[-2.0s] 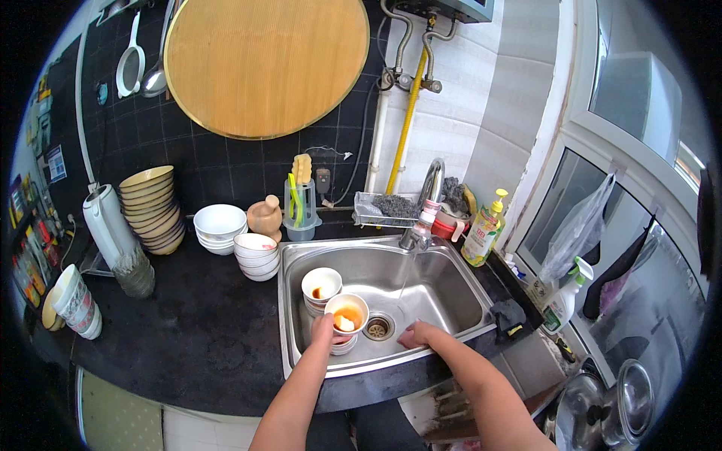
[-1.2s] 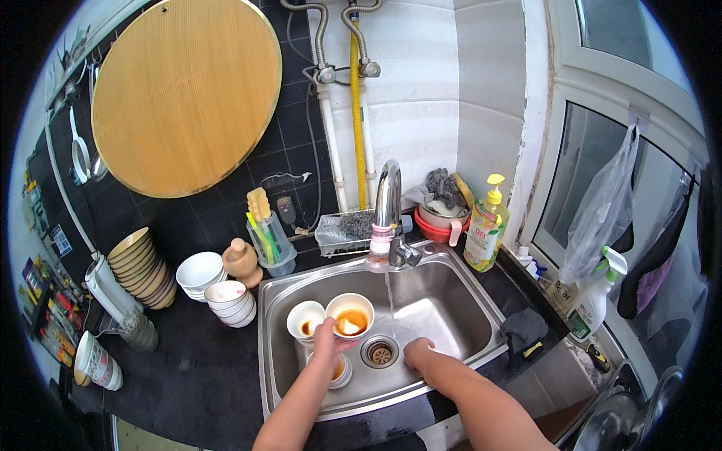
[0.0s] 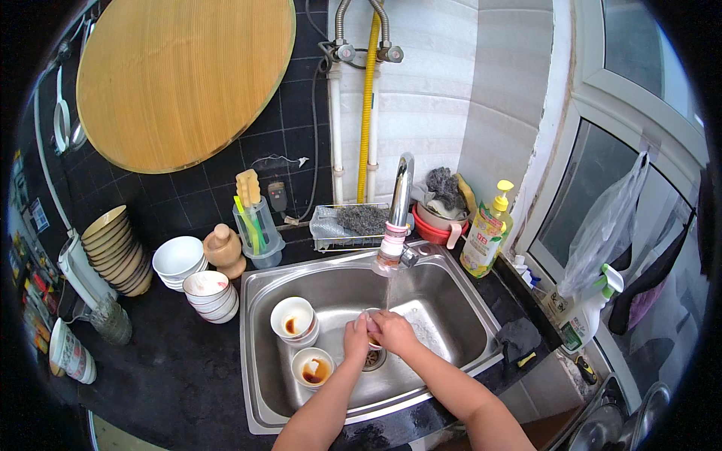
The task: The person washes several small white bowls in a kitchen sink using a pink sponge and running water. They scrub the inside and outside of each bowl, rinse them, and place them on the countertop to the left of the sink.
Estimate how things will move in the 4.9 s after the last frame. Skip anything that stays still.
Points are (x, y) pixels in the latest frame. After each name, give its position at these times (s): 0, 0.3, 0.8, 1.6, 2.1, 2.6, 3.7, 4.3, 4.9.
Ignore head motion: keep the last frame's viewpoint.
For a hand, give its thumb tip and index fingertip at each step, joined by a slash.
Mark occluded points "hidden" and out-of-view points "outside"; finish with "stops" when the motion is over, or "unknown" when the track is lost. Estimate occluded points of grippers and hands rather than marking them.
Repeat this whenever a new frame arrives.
small white bowl with a red and blue print: (372, 328) (375, 324) (377, 326) (387, 335) (370, 316) (374, 315) (387, 346) (388, 340) (369, 326)
pink sponge: (373, 326) (374, 330) (377, 332) (376, 311) (381, 326) (386, 323) hidden hidden (369, 330)
left hand: (362, 315)/(359, 319) (360, 312)/(367, 319) (361, 312)/(368, 319) (371, 314)/(378, 327) (364, 311)/(353, 309) (373, 325)/(355, 313) (386, 333)/(385, 323) (380, 341)/(374, 324) (355, 314)/(359, 317)
right hand: (373, 332)/(374, 315) (375, 338)/(375, 331) (378, 335)/(375, 332) (382, 323)/(381, 304) (372, 330)/(375, 338) (378, 320)/(385, 332) (373, 333)/(371, 323) (380, 325)/(381, 318) (370, 334)/(372, 326)

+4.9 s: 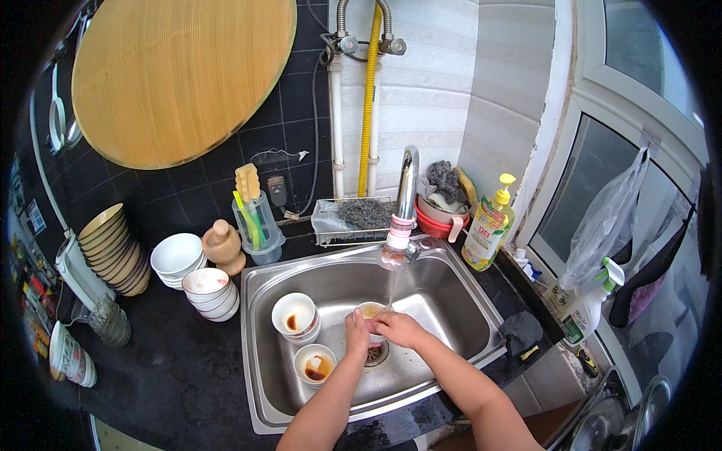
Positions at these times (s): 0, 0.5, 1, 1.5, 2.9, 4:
small white bowl with a red and blue print: (371, 321) (370, 332) (396, 308) (367, 300) (386, 305) (382, 317)
pink sponge: (371, 326) hidden hidden hidden (407, 297) (404, 297)
left hand: (357, 309)/(360, 312) (356, 307)/(371, 324) (378, 311)/(385, 306) (376, 314)/(374, 307) (378, 317)/(360, 299) (373, 323)/(373, 319)
right hand: (372, 330)/(374, 322) (364, 341)/(366, 320) (412, 282)/(396, 290) (369, 319)/(363, 304) (399, 307)/(406, 305) (399, 308)/(405, 292)

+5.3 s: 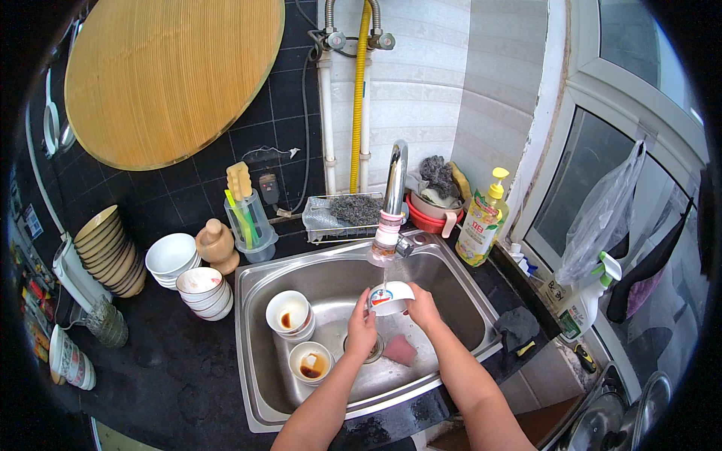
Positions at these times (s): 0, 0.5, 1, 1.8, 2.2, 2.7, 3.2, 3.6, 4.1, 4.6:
small white bowl with a red and blue print: (389, 299) (367, 304) (372, 311) (367, 309) (260, 326) (238, 345) (222, 356) (214, 359) stops
small white bowl with red cartoon markings: (311, 362) (311, 362) (311, 362) (311, 362) (311, 362) (311, 362) (312, 360) (351, 323) (356, 313) (359, 313)
pink sponge: (399, 351) (399, 351) (399, 351) (399, 351) (399, 351) (399, 351) (399, 351) (399, 351) (399, 351) (390, 364)
left hand: (374, 314)/(368, 290) (356, 312)/(350, 299) (365, 319)/(355, 305) (347, 326)/(349, 302) (226, 336)/(223, 325) (211, 356)/(212, 348) (208, 349)/(205, 342) (335, 322)/(321, 326) (349, 319)/(348, 314) (355, 320)/(355, 313)
right hand: (405, 297)/(402, 288) (388, 305)/(387, 289) (385, 314)/(391, 320) (364, 327)/(379, 316) (368, 331)/(375, 313) (340, 348)/(359, 344) (333, 345)/(343, 342) (371, 313)/(373, 320) (390, 336)/(392, 327) (394, 361)/(392, 351)

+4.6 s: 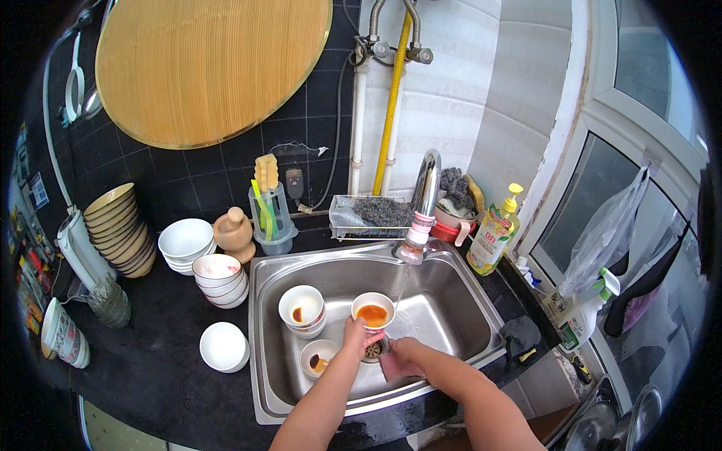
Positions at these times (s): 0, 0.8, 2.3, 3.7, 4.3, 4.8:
small white bowl with red cartoon markings: (372, 312) (375, 323) (383, 314) (383, 319) (373, 322) (389, 316)
pink sponge: (394, 365) (386, 314) (388, 317) (388, 316) (373, 321) (386, 311)
left hand: (365, 320)/(365, 313) (369, 321)/(362, 318) (375, 325)/(362, 305) (373, 327)/(374, 327) (369, 326)/(373, 328) (371, 306)/(379, 327)
right hand: (397, 363)/(395, 353) (382, 331)/(384, 321) (382, 328)/(388, 339) (391, 323)/(402, 322) (378, 346)/(371, 316) (378, 329)/(380, 312)

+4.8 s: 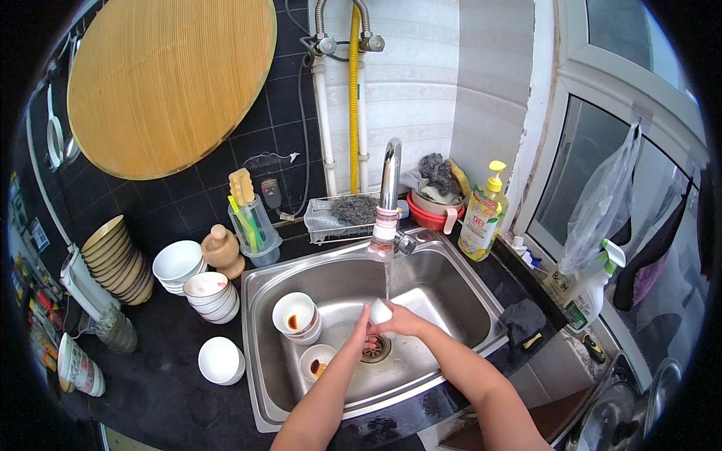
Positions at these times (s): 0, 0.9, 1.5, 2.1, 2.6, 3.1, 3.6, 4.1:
small white bowl with red cartoon markings: (380, 315) (377, 304) (386, 312) (356, 302) (375, 304) (392, 325) (366, 305) (376, 304)
pink sponge: (378, 310) (399, 288) (382, 288) (356, 293) (393, 288) (382, 296) (391, 324) (403, 360)
left hand: (364, 306)/(378, 326) (378, 308)/(374, 299) (395, 327)/(395, 316) (357, 307)/(358, 297) (361, 302)/(365, 297) (393, 325)/(394, 318) (373, 311)/(371, 303) (368, 307)/(370, 299)
right hand: (374, 328)/(376, 311) (401, 283)/(398, 286) (385, 291)/(382, 286) (362, 310)/(362, 297) (398, 294)/(392, 283) (386, 305)/(376, 299) (390, 303)/(389, 315) (398, 325)/(395, 323)

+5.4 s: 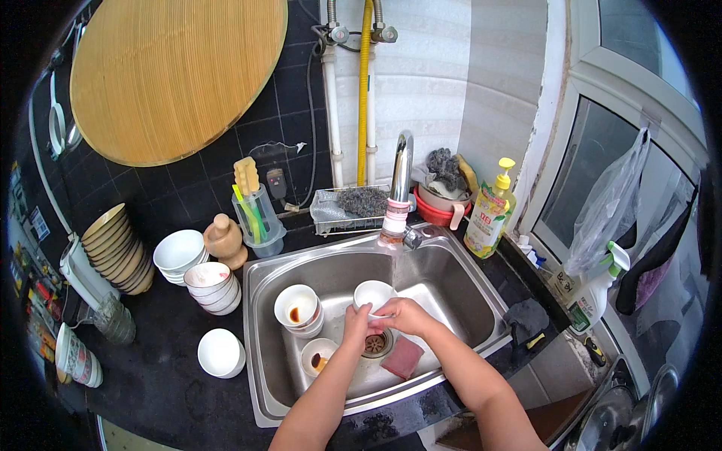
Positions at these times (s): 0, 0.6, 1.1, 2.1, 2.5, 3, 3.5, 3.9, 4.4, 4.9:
small white bowl with red cartoon markings: (375, 300) (383, 299) (375, 305) (373, 300) (374, 304) (386, 318) (379, 313) (380, 310) (389, 307) (394, 288)
left hand: (369, 302)/(366, 301) (372, 315)/(357, 293) (377, 315)/(373, 309) (373, 316)/(349, 298) (374, 318)/(353, 300) (379, 325)/(368, 311) (369, 323)/(360, 303) (372, 320)/(361, 302) (379, 313)/(368, 289) (380, 308)/(370, 285)
right hand: (379, 321)/(378, 312) (386, 297)/(399, 297) (394, 297)/(393, 285) (377, 313)/(386, 315) (380, 315)/(392, 316) (385, 306)/(396, 302) (388, 307)/(391, 301) (392, 311)/(395, 305) (395, 308)/(392, 306) (403, 286)/(400, 275)

